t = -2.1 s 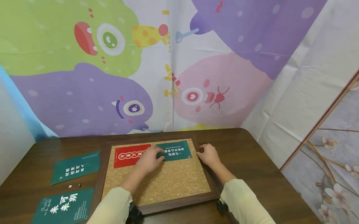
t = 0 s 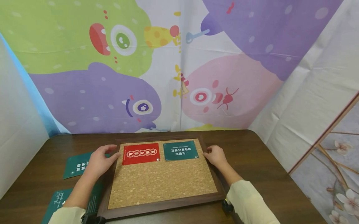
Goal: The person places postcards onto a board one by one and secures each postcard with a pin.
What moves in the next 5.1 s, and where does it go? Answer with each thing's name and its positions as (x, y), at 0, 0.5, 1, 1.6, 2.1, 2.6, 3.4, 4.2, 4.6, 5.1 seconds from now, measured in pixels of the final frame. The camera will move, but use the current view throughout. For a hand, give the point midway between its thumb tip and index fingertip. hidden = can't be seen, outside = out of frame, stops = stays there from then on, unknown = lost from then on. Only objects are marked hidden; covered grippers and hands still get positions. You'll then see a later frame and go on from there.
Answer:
green postcard with two rows of white Chinese text and a star: (83, 164) (83, 164) (83, 164) (83, 164) (83, 164) (87, 163) (86, 162) (85, 158) stops
left hand: (119, 148) (104, 151) (88, 156) (75, 160) (70, 164) (74, 166) (75, 166) (71, 162) (65, 156) (64, 156)

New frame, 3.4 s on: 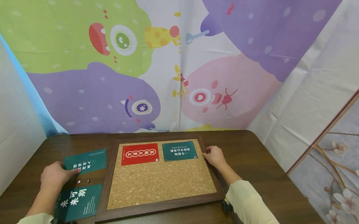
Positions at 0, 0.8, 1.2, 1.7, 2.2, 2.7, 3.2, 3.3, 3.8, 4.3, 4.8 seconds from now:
green postcard with two rows of white Chinese text and a star: (84, 162) (83, 158) (84, 157) (82, 158) (84, 158) (89, 160) (92, 162) (93, 162) (96, 165) (100, 167) (104, 168)
left hand: (73, 166) (69, 162) (63, 156) (62, 156) (64, 158) (68, 159) (73, 161) (73, 161) (77, 163) (80, 164) (84, 165)

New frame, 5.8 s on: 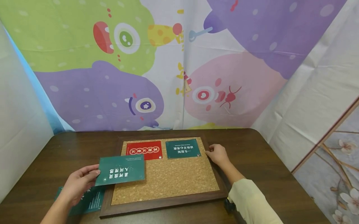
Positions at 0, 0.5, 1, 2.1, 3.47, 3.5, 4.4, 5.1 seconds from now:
green postcard with two rows of white Chinese text and a star: (121, 170) (128, 172) (135, 174) (146, 175) (147, 177) stops
left hand: (102, 165) (109, 167) (117, 169) (127, 170) (128, 175) (128, 175) (122, 171) (103, 167)

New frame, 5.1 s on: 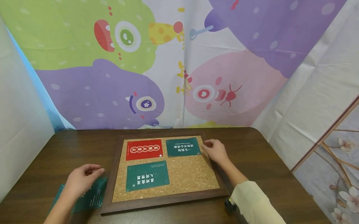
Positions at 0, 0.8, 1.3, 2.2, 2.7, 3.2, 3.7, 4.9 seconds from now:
left hand: (104, 165) (90, 167) (84, 168) (87, 172) (88, 172) (89, 173) (89, 172) (86, 169)
right hand: (200, 142) (187, 144) (180, 149) (168, 156) (164, 159) (163, 161) stops

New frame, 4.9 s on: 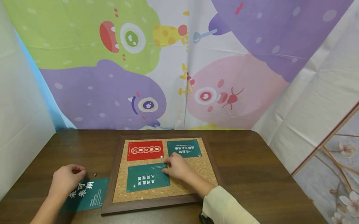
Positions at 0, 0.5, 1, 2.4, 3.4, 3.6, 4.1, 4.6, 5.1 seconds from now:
silver thumbtack: (86, 171) (92, 169) (98, 166) (115, 167) (128, 168) (130, 169) (133, 169) stops
left hand: (87, 168) (94, 166) (100, 164) (117, 164) (128, 166) (130, 166) (133, 166) stops

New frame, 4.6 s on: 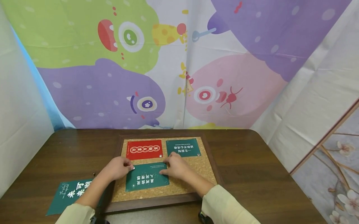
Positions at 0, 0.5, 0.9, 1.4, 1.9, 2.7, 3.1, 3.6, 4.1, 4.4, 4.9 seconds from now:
left hand: (134, 166) (132, 165) (133, 166) (131, 165) (131, 166) (131, 164) (132, 164) (126, 162) (115, 161) (105, 161) (92, 165)
right hand: (161, 164) (161, 164) (161, 164) (161, 164) (161, 165) (161, 164) (161, 164) (164, 162) (173, 158) (182, 155) (194, 154)

